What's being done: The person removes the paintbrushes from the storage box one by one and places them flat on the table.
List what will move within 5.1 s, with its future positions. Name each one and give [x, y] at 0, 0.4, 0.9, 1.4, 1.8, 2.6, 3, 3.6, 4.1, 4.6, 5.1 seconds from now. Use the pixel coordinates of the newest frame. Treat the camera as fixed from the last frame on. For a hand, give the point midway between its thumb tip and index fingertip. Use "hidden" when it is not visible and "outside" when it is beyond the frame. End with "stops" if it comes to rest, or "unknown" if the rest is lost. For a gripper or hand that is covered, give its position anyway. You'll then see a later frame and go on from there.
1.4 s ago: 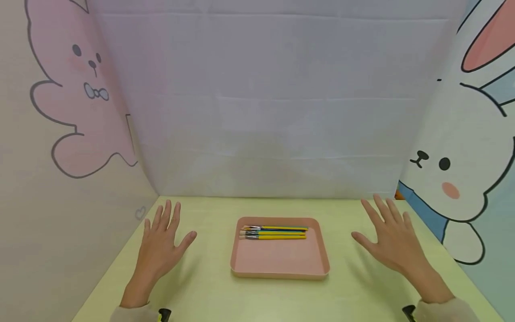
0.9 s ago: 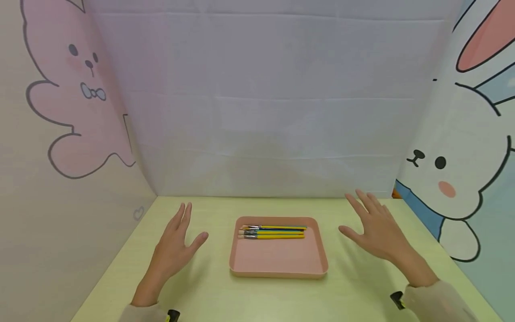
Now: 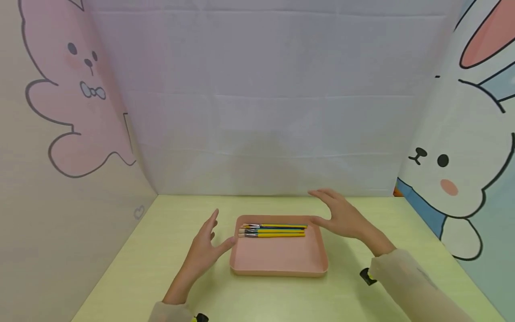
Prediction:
left hand: [226, 223] [233, 229] [238, 236] [240, 241] [239, 243] stops
right hand: [308, 205] [297, 206] [282, 212] [275, 218] [271, 223] [269, 233] [269, 236] [270, 238] [270, 236] [271, 237] [273, 232]

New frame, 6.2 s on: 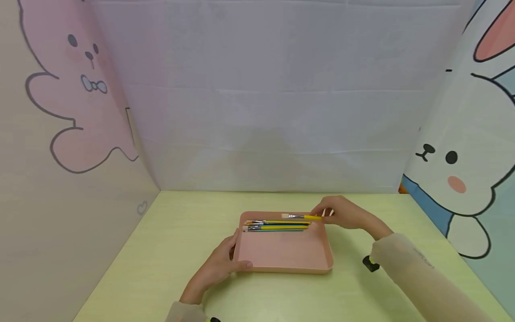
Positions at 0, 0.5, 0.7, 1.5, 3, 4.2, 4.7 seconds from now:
yellow flat paintbrush: [317, 218] [338, 218] [345, 218] [359, 221] [366, 230] [367, 234] [368, 234]
right hand: [314, 219] [335, 220] [342, 220] [357, 222] [363, 231] stops

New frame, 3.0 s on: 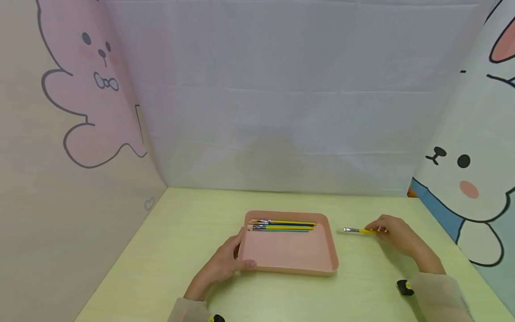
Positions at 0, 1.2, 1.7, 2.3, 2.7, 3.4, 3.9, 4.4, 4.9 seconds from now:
yellow flat paintbrush: [373, 233] [374, 237] [373, 236] [367, 238] [360, 240] stops
right hand: [369, 233] [371, 238] [370, 236] [351, 226] [324, 218] [289, 222] [278, 231] [276, 236] [277, 239]

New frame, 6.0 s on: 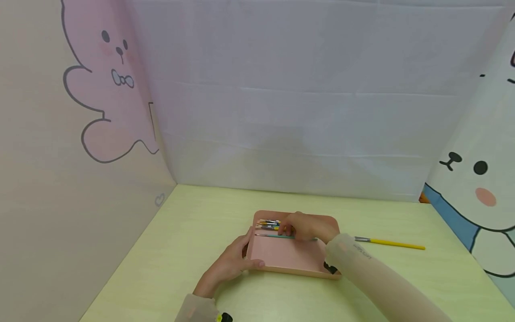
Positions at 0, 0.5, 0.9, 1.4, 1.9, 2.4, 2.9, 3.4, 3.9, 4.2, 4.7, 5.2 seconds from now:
thin teal paintbrush: [286, 237] [289, 235] [299, 232] [324, 229] [351, 232] [368, 241] [378, 245] [385, 249] stops
right hand: [288, 235] [291, 232] [301, 229] [326, 228] [352, 233] [369, 242] [380, 247] [389, 251] [391, 250] [390, 250] stops

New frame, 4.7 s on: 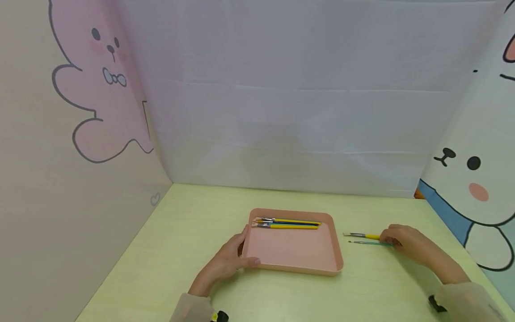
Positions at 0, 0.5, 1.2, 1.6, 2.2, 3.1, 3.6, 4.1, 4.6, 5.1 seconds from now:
right hand: [384, 245] [382, 243] [346, 223] [319, 217] [288, 223] [279, 231] [281, 233] [283, 231] stops

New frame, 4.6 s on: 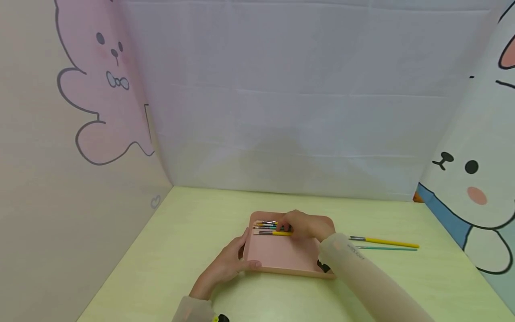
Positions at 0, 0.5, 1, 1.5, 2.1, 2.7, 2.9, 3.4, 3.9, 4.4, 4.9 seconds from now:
yellow flat paintbrush: [286, 233] [287, 233] [296, 224] [330, 222] [369, 229] [389, 243] [390, 248] [389, 252] [387, 249] stops
right hand: [283, 233] [285, 231] [295, 224] [328, 222] [366, 231] [387, 244] [388, 248] [386, 253] [385, 251] stops

